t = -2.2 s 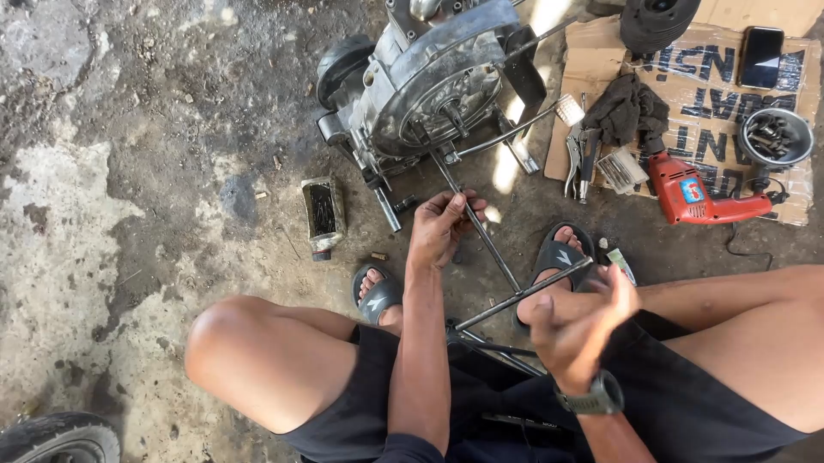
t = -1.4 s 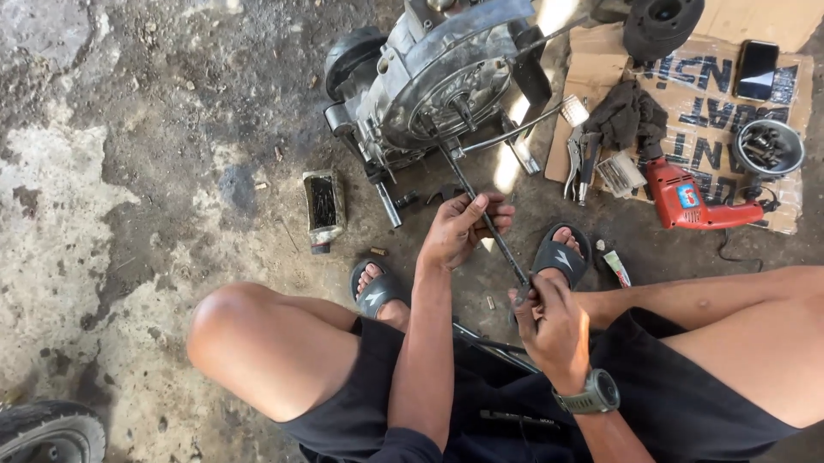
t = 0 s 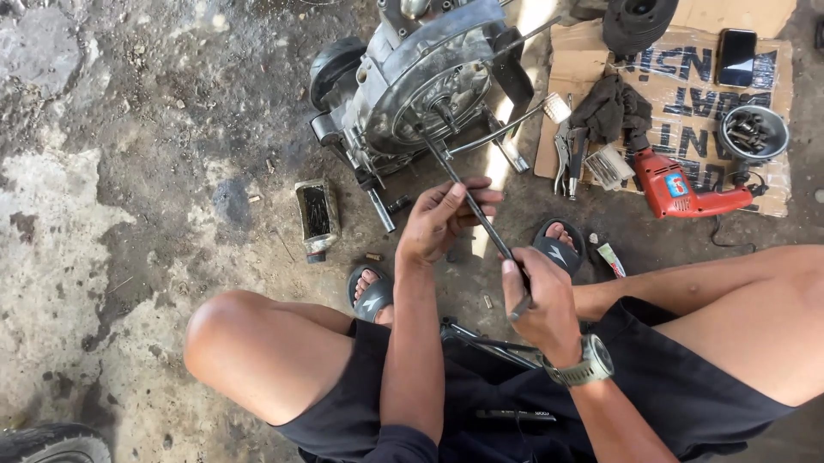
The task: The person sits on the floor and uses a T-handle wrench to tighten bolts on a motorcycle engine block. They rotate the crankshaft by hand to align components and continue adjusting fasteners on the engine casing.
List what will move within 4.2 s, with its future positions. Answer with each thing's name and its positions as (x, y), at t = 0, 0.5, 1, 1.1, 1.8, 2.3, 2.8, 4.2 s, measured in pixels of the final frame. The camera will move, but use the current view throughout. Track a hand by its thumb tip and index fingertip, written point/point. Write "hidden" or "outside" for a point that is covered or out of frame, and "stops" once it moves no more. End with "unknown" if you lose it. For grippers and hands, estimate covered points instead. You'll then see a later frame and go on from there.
metal T-handle wrench: (487, 224) (482, 222) (482, 221) (480, 220) (496, 228) (525, 189) (533, 186) (528, 182)
left hand: (459, 186)/(483, 182) (454, 184)/(482, 178) (453, 181)/(482, 172) (453, 180)/(481, 167) (471, 194)/(500, 190) (504, 154)/(531, 156) (514, 156)/(543, 157) (553, 231)/(579, 241)
right hand: (510, 260)/(499, 257) (506, 260)/(499, 262) (501, 257)/(502, 252) (500, 257)/(499, 252) (519, 281)/(514, 266) (549, 233)/(543, 227) (561, 239)/(556, 226) (572, 221)/(544, 221)

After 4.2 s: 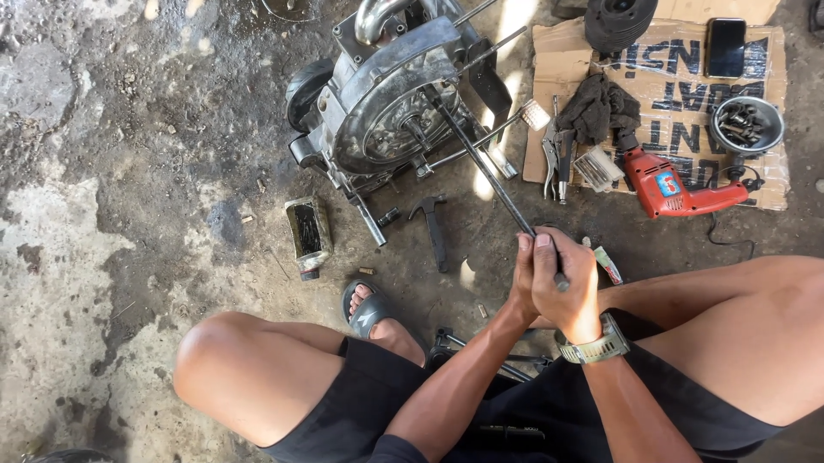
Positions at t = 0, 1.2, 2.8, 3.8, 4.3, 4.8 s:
metal T-handle wrench: (503, 197) (503, 226) (441, 248) (423, 244) (432, 236) (440, 228)
left hand: (535, 243)/(561, 252) (495, 219)/(511, 218) (458, 288)/(527, 272) (440, 300)/(502, 297) (346, 193)/(319, 176) (382, 118)/(351, 101)
right hand: (544, 238)/(518, 238) (540, 263)/(526, 271) (463, 333)/(466, 315) unknown

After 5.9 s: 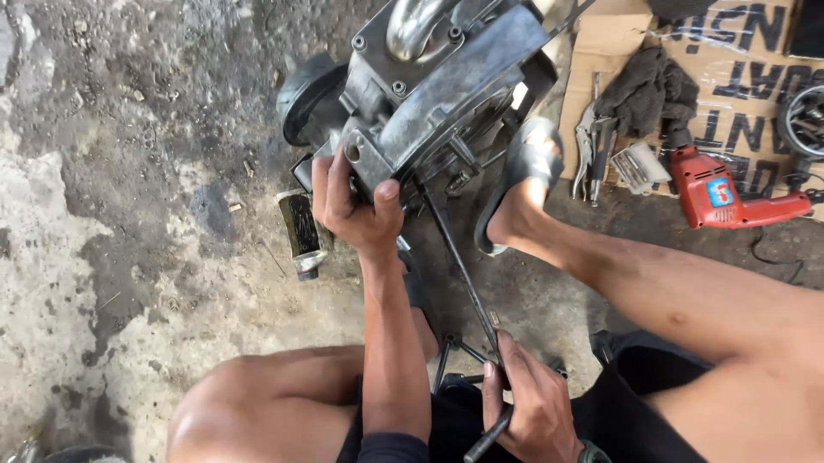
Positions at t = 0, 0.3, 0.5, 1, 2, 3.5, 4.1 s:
metal T-handle wrench: (471, 288) (465, 295) (466, 294) (465, 289) (475, 319) (492, 303) (506, 269)
left hand: (393, 177)/(352, 127) (389, 182)/(349, 136) (390, 183)/(350, 135) (393, 176)/(351, 135) (480, 155)/(506, 163) (402, 247)/(432, 252) (522, 305)/(560, 317)
right hand: (491, 364)/(497, 329) (488, 376)/(495, 337) (488, 375)/(495, 336) (482, 375)/(491, 337) (483, 374)/(486, 331) (520, 358)/(511, 330) (560, 314)/(534, 330)

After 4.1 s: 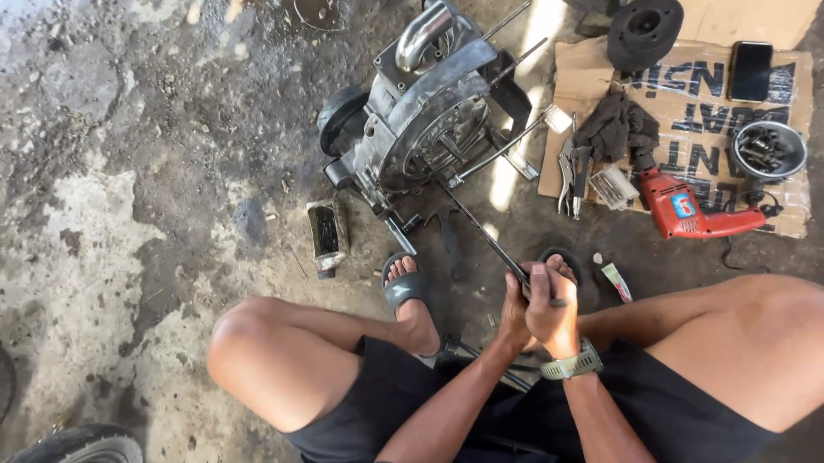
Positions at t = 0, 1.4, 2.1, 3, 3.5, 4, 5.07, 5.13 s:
metal T-handle wrench: (494, 244) (498, 235) (495, 238) (494, 244) (530, 215) (547, 195) (555, 196) (555, 196)
left hand: (509, 279)/(546, 298) (524, 293)/(519, 320) (450, 293)/(474, 321) (493, 285)/(520, 311) (506, 206)/(517, 195) (528, 171)/(533, 162) (530, 164)/(533, 156) (530, 164)/(533, 155)
right hand: (534, 268)/(514, 286) (533, 296)/(528, 263) (519, 278)/(516, 256) (514, 276)/(510, 266) (567, 279)/(565, 253) (583, 247)/(580, 223) (581, 237)/(576, 216) (579, 236)/(574, 214)

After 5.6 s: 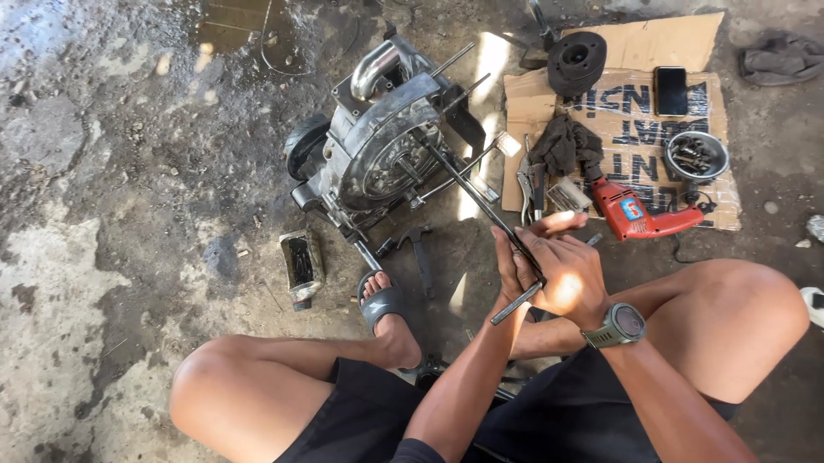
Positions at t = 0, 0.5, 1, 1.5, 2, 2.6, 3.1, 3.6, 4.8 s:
metal T-handle wrench: (496, 219) (477, 218) (484, 211) (491, 205) (496, 207) (490, 228) (481, 223) (467, 221) (478, 227)
left hand: (497, 235)/(559, 220) (520, 262)/(580, 257) (519, 243)/(552, 231) (541, 234)/(543, 240) (530, 220)/(543, 233) (475, 214)/(491, 222) (463, 210)/(481, 217) (497, 249)/(546, 262) (494, 249)/(524, 253)
right hand: (514, 253)/(518, 238) (504, 262)/(516, 251) (520, 246)/(523, 253) (548, 231)/(541, 257) (548, 231)/(535, 257) (529, 266)/(515, 247) (514, 259)/(500, 243) (518, 252)/(505, 256) (499, 266)/(503, 266)

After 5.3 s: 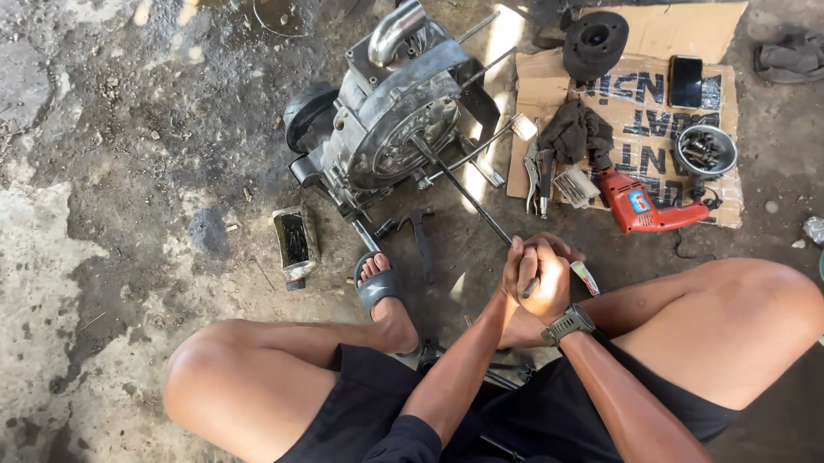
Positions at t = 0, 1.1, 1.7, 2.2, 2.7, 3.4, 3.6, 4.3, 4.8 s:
metal T-handle wrench: (483, 212) (480, 234) (502, 222) (484, 209) (473, 213) (472, 204) (474, 205) (482, 224) (471, 236)
left hand: (523, 225)/(542, 237) (524, 282)/(513, 275) (519, 253)/(527, 288) (479, 277)/(502, 274) (468, 277)/(487, 296) (485, 268)/(512, 304) (493, 265)/(520, 299) (459, 251)/(473, 243) (449, 206)/(453, 191)
right hand: (529, 245)/(522, 257) (531, 288)/(531, 281) (543, 242)/(577, 216) (516, 255)/(529, 252) (509, 252)/(526, 257) (504, 244)/(522, 265) (510, 240)/(523, 266) (528, 275)/(544, 295) (497, 280)/(509, 298)

